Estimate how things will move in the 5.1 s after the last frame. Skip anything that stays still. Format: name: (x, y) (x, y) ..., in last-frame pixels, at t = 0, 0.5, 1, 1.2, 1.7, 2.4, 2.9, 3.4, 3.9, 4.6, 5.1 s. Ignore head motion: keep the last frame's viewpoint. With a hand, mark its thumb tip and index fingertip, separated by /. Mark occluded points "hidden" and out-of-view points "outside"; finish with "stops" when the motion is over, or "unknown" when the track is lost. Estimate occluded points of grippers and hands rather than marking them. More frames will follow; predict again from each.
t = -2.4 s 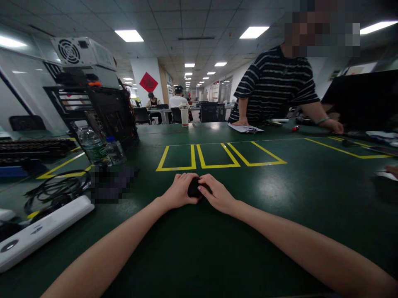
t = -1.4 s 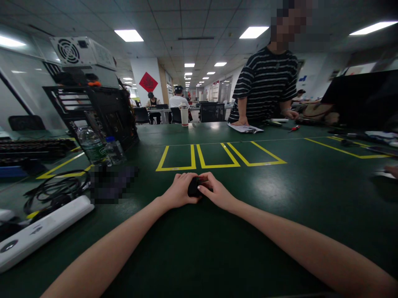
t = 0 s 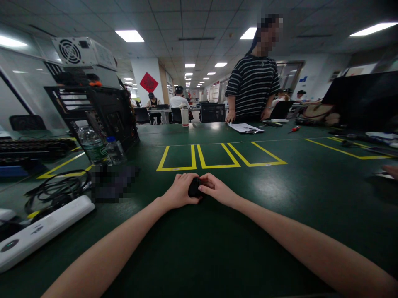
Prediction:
right hand: (201, 188)/(199, 182) (200, 188)/(200, 182) (201, 197)/(200, 184) (201, 189)/(199, 184) (200, 195)/(199, 184) (200, 192)/(199, 182) (201, 185)/(198, 178) (201, 181)/(199, 177) (201, 186)/(198, 177) (200, 184)/(198, 177) (200, 188)/(198, 180)

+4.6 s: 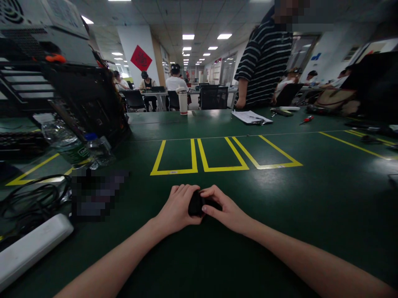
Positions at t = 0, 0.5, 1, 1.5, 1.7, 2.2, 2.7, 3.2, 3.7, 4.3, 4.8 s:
right hand: (205, 210)/(202, 198) (205, 215)/(202, 203) (205, 218)/(202, 199) (204, 213)/(200, 199) (204, 214)/(202, 200) (205, 217)/(202, 200) (204, 213)/(201, 200) (203, 210)/(200, 199) (204, 212)/(201, 202) (205, 215)/(203, 206) (206, 221)/(201, 207)

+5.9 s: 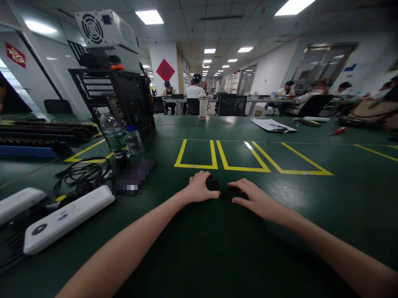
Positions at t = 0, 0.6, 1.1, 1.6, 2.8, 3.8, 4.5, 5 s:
small black rounded device: (212, 184) (130, 243) (79, 268) (186, 196) (220, 193) stops
left hand: (220, 194)/(214, 181) (142, 253)/(150, 222) (95, 277)/(104, 235) (196, 209)/(194, 190) (227, 208)/(229, 180) stops
right hand: (234, 201)/(227, 185) (135, 259)/(143, 229) (76, 280)/(94, 247) (193, 201)/(189, 189) (228, 196)/(224, 190) (227, 196)/(224, 190) (227, 197)/(225, 187) (227, 192)/(224, 185)

